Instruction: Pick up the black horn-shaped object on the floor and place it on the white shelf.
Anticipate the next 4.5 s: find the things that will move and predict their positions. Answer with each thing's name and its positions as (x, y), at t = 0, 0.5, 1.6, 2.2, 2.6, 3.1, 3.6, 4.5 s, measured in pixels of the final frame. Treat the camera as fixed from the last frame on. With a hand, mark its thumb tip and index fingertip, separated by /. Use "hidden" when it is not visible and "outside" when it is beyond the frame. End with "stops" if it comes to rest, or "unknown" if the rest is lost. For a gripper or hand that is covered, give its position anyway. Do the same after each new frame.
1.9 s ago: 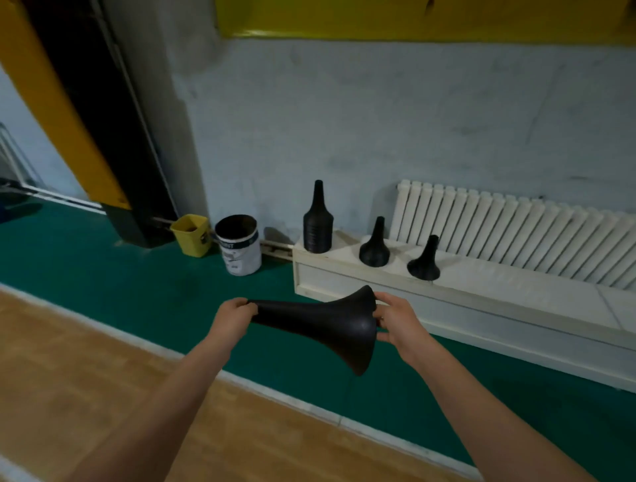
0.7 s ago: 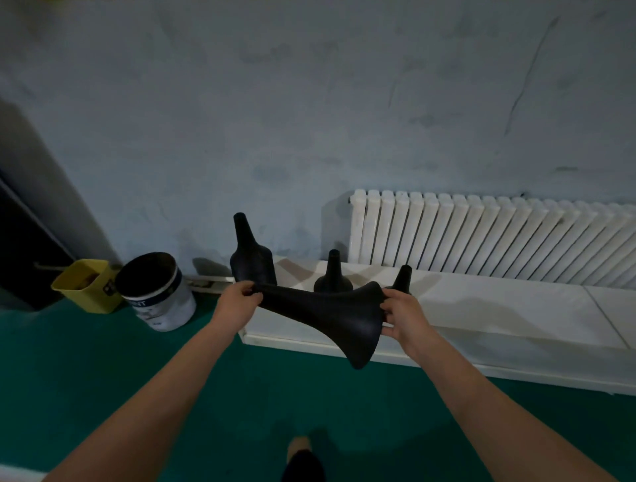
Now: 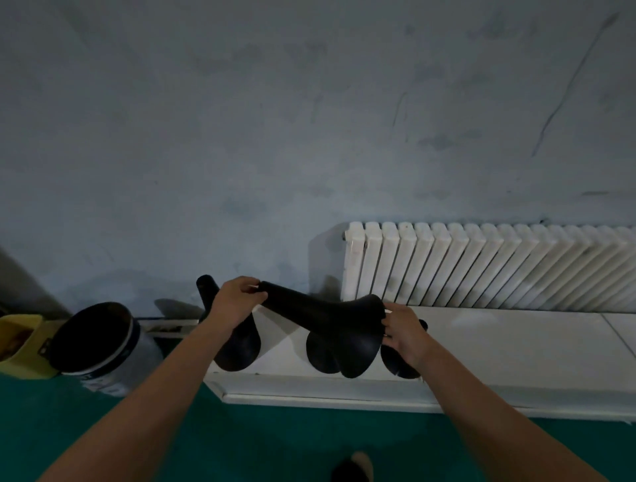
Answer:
black horn-shaped cone: (333, 323) (340, 289) (330, 329) (333, 335) (333, 335) (333, 335) (333, 335) hidden
left hand: (266, 295)/(259, 285) (308, 247)/(300, 237) (337, 297)/(334, 285) (337, 288)/(334, 282) (355, 258)/(356, 251) (411, 231)/(418, 230) (448, 253)/(454, 256) outside
right hand: (383, 315)/(368, 306) (367, 293)/(363, 291) (349, 321)/(346, 320) (367, 297)/(361, 298) (409, 248)/(401, 251) (477, 239)/(473, 233) (526, 302)/(521, 292) unknown

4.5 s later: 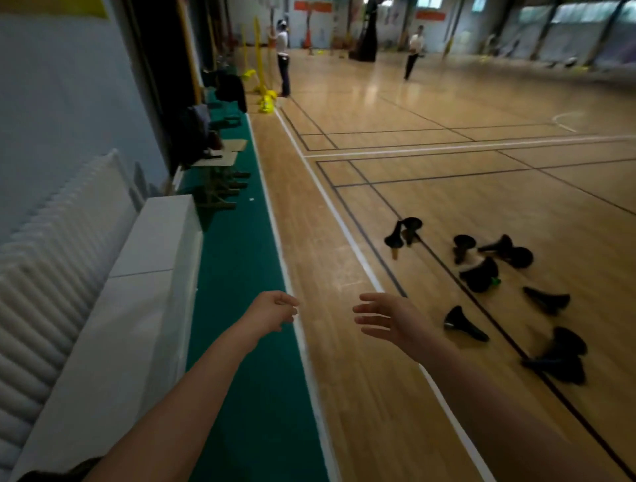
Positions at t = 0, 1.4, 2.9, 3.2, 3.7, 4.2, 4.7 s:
left hand: (291, 308)/(298, 307) (491, 280)/(495, 285) (633, 252)/(635, 260) outside outside outside outside/(633, 235)
right hand: (369, 298)/(359, 299) (588, 317)/(576, 310) outside outside outside outside outside

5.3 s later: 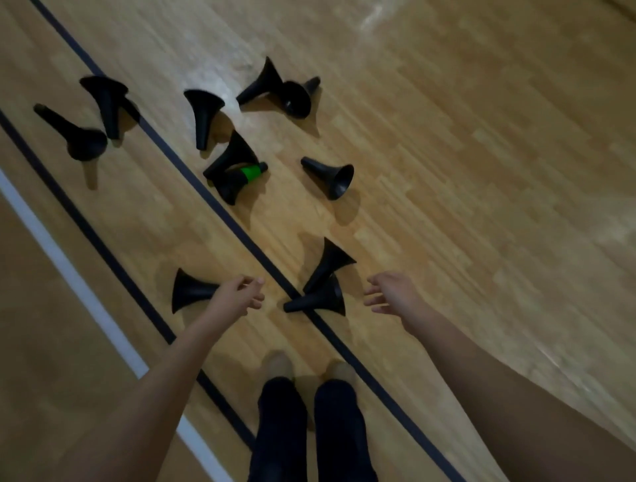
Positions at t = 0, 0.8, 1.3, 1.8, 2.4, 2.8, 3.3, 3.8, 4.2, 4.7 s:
black horn-shaped cone: (321, 298) (321, 298) (322, 299) (320, 277) (288, 181) (194, 126) outside hidden hidden hidden
left hand: (262, 276)/(261, 286) (278, 309)/(277, 306) (289, 305)/(286, 305) (266, 281)/(265, 280) (162, 193)/(170, 180) outside/(4, 150) unknown
right hand: (372, 275)/(366, 281) (332, 300)/(336, 290) (334, 309)/(337, 289) (341, 295)/(348, 263) (329, 211)/(352, 154) (248, 158)/(266, 59) outside unknown

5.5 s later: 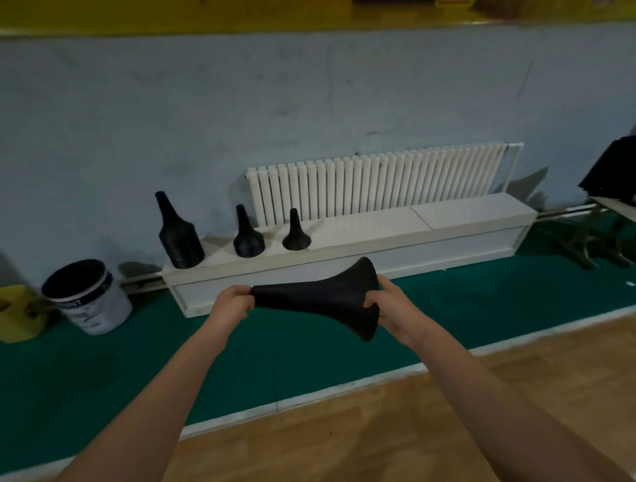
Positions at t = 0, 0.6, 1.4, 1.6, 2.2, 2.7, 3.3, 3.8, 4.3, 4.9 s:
black horn-shaped cone: (330, 297) (213, 223) (231, 181) (240, 171) (220, 149) (212, 138) (232, 134) (225, 142) (226, 162) (236, 187)
left hand: (251, 304)/(254, 293) (175, 252)/(177, 245) (191, 212)/(191, 209) (201, 201)/(199, 198) (192, 174)/(191, 173) (189, 161)/(192, 158) (206, 148)/(206, 151) (201, 151)/(200, 152) (210, 161)/(209, 160) (227, 186)/(225, 184)
right hand: (367, 307)/(359, 277) (263, 239)/(261, 221) (259, 197)/(260, 186) (264, 187)/(264, 178) (246, 170)/(247, 162) (237, 161)/(240, 156) (250, 153)/(249, 150) (243, 160)/(242, 160) (244, 186)/(243, 187) (252, 209)/(251, 208)

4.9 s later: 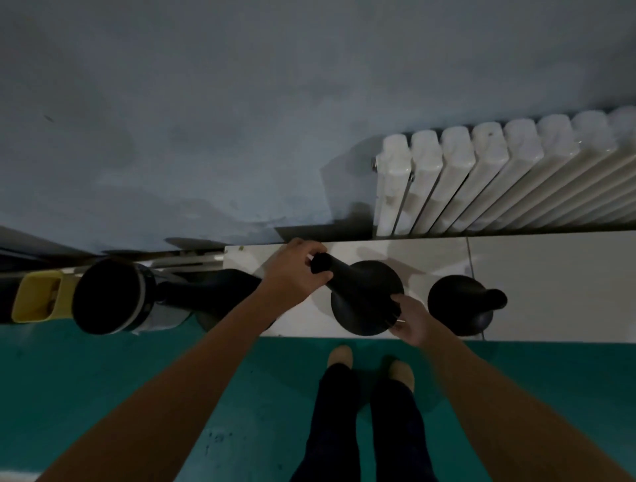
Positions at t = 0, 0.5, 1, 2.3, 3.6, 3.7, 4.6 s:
black horn-shaped cone: (362, 288) (371, 295) (378, 297) (418, 366) hidden hidden hidden
left hand: (331, 273)/(324, 248) (360, 290)/(354, 271) (361, 290)/(361, 279) outside unknown
right hand: (388, 300)/(387, 304) (394, 300)/(392, 303) (412, 294)/(403, 296) outside unknown

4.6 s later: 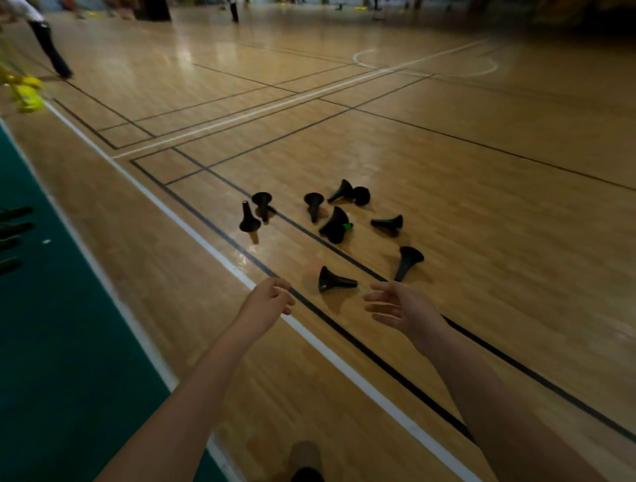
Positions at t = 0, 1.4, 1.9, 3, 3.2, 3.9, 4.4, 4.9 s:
black horn-shaped cone: (334, 280) (334, 280) (334, 280) (334, 280) (334, 280) (336, 281) (335, 280) (345, 229)
left hand: (284, 293)/(292, 288) (362, 181)/(366, 180) (352, 159)/(355, 159) (334, 180)/(336, 182) (330, 203)/(331, 207) (328, 267)/(324, 272) (328, 265)/(325, 267) (334, 209)/(333, 211)
right hand: (382, 284)/(370, 286) (434, 169)/(426, 171) (407, 147)/(401, 150) (372, 170)/(368, 174) (369, 192)/(366, 195) (356, 272)/(359, 274) (356, 276)/(356, 279) (376, 225)/(373, 227)

